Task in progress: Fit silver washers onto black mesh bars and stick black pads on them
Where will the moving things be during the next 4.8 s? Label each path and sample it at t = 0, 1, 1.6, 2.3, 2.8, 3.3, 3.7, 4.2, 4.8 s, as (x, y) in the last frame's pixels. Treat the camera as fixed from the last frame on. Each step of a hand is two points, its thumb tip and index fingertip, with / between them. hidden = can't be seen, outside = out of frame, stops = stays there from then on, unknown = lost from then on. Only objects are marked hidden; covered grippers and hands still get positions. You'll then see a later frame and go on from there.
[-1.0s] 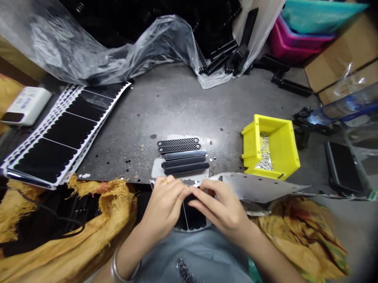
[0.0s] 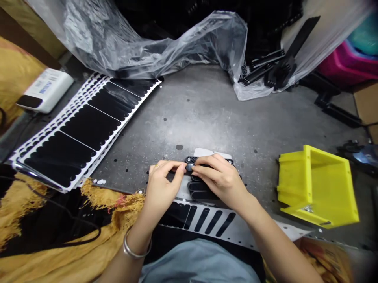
white backing sheet with black pads: (227, 224) (227, 224) (242, 219) (240, 227) (240, 227) (240, 227) (240, 227) (240, 227) (220, 230)
set of black mesh bars: (208, 176) (216, 179) (216, 179) (207, 179) (211, 178) (218, 177) (208, 178) (215, 175) (215, 175)
black adhesive pad: (216, 177) (216, 177) (216, 177) (216, 177) (216, 177) (224, 177) hidden hidden hidden
black adhesive pad: (192, 168) (210, 168) (210, 168) (210, 168) (210, 168) (220, 168) hidden hidden hidden
black adhesive pad: hidden hidden (269, 256) (197, 159) (205, 160) (222, 161) hidden hidden hidden
left hand: (183, 166)/(186, 169) (189, 213)/(187, 214) (187, 211)/(190, 202) (186, 157)/(188, 160) (187, 156)/(185, 160) (224, 202)/(224, 154) (204, 216)/(179, 153) (210, 214)/(183, 157) (232, 224)/(230, 232)
right hand: (195, 173)/(189, 170) (245, 210)/(239, 200) (267, 226)/(263, 213) (199, 167)/(194, 163) (227, 162)/(222, 161) (255, 212)/(261, 174) (203, 203)/(201, 158) (249, 194)/(254, 170) (243, 237)/(244, 229)

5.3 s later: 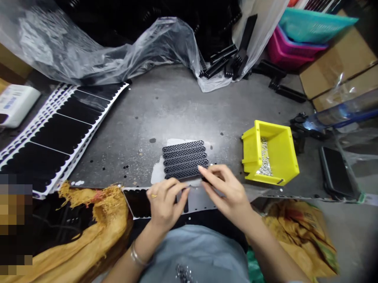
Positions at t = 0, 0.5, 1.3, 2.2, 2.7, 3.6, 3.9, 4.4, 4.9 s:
white backing sheet with black pads: (195, 200) (195, 200) (195, 200) (195, 200) (195, 200) (191, 211) (188, 211) (196, 199) (196, 199)
black adhesive pad: (194, 183) (174, 181) (185, 176) stops
black adhesive pad: hidden hidden hidden (178, 172) (174, 171) (185, 167) stops
black adhesive pad: hidden hidden hidden hidden hidden (192, 209) (204, 210) (175, 162) (174, 165)
left hand: (181, 186)/(183, 184) (163, 178)/(167, 181) (170, 188)/(165, 185) (168, 178)/(169, 177) (164, 170)/(166, 174) (186, 199)/(190, 203) (180, 192)/(183, 196) (160, 169)/(163, 168) (164, 163)/(165, 167)
right hand: (209, 187)/(201, 173) (178, 181)/(170, 181) (215, 181)/(208, 175) (193, 174)/(184, 164) (178, 174)/(174, 171) (201, 209)/(195, 197) (200, 221)/(194, 216) (186, 164)/(176, 156) (176, 166)/(172, 165)

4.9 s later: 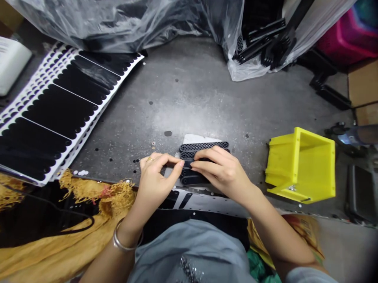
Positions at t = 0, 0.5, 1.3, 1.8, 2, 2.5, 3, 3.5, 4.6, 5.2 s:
white backing sheet with black pads: (207, 204) (207, 204) (209, 205) (212, 228) (208, 205) (212, 202) stops
black adhesive pad: (198, 181) (198, 181) (198, 181) (198, 181) (198, 181) hidden hidden hidden (212, 175) (210, 176)
black adhesive pad: (195, 173) (195, 173) (195, 173) (195, 173) (195, 173) (195, 173) (195, 173) (195, 173) (214, 166) (212, 167)
black adhesive pad: (189, 164) (201, 163) (195, 163) (205, 160) (205, 160) (205, 160) (205, 160) (205, 160) (219, 159) (214, 160)
black adhesive pad: hidden hidden hidden (230, 252) (225, 236) (191, 156) (192, 155) (203, 154) hidden hidden
black adhesive pad: hidden hidden hidden hidden hidden hidden hidden hidden (283, 198) (206, 143)
left hand: (180, 162)/(180, 166) (180, 162)/(177, 168) (220, 192)/(238, 179) (215, 206)/(218, 211) (203, 194)/(204, 199) (175, 155)/(176, 156) (181, 155)/(179, 160) (182, 157)/(178, 160) (227, 184)/(229, 149) (213, 172)/(213, 162)
right hand: (196, 169)/(190, 167) (226, 160)/(221, 160) (236, 209)/(231, 204) (229, 220)/(227, 210) (241, 246)/(235, 245) (196, 160)/(188, 159) (203, 159)/(198, 154) (223, 157)/(220, 152) (270, 197)/(280, 186) (214, 148)/(205, 146)

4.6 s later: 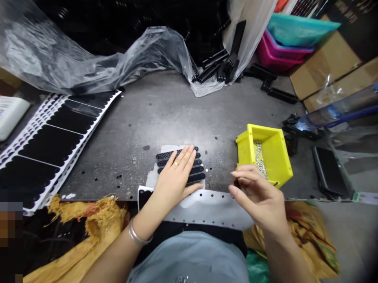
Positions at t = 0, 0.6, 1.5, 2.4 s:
set of black mesh bars: (180, 165) (182, 168) (184, 172) (188, 166)
black adhesive pad: (190, 178) (186, 179) (179, 179) hidden
black adhesive pad: (192, 170) (187, 171) (179, 172) hidden
black adhesive pad: (194, 163) (188, 164) (178, 166) hidden
black adhesive pad: (239, 184) (173, 150) (173, 154) hidden
left hand: (204, 184)/(197, 152) (182, 173)/(181, 165) (157, 156)/(158, 160) (191, 190)/(180, 148)
right hand: (231, 186)/(233, 174) (180, 153)/(173, 152) (189, 149)/(185, 150) (190, 166)/(185, 147)

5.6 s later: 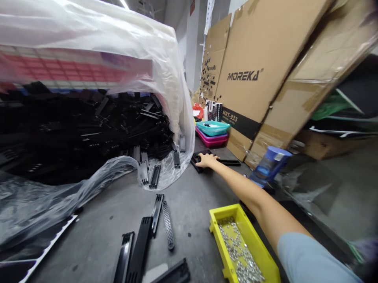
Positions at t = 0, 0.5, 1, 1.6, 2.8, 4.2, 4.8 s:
black mesh bar: (168, 225) (168, 225) (168, 225) (168, 225) (168, 225) (182, 267) (167, 274)
black slotted plastic housing: hidden (203, 154) (194, 178) (121, 219) stops
black slotted plastic housing: (227, 163) (224, 163) (176, 227) stops
right hand: (197, 164)/(200, 159) (209, 162)/(210, 157) (186, 179)/(186, 174) outside outside outside outside/(163, 278)

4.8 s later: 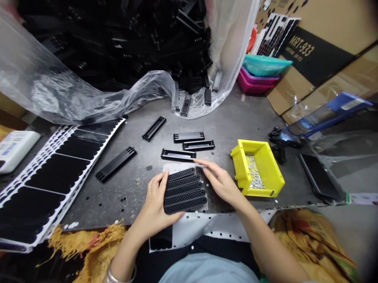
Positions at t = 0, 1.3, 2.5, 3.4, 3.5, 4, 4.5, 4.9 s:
left hand: (181, 208)/(169, 169) (189, 202)/(175, 166) (173, 182)/(177, 181) (173, 187)/(181, 181) (179, 186)/(186, 183) (162, 193)/(167, 187) (161, 194)/(171, 187) (166, 192)/(173, 187)
right hand: (200, 170)/(191, 163) (245, 174)/(242, 173) (199, 170)/(194, 167) (195, 177)/(192, 177) (197, 177)/(195, 177) (200, 187)/(196, 180) (195, 184)/(192, 183) (204, 186)/(202, 185)

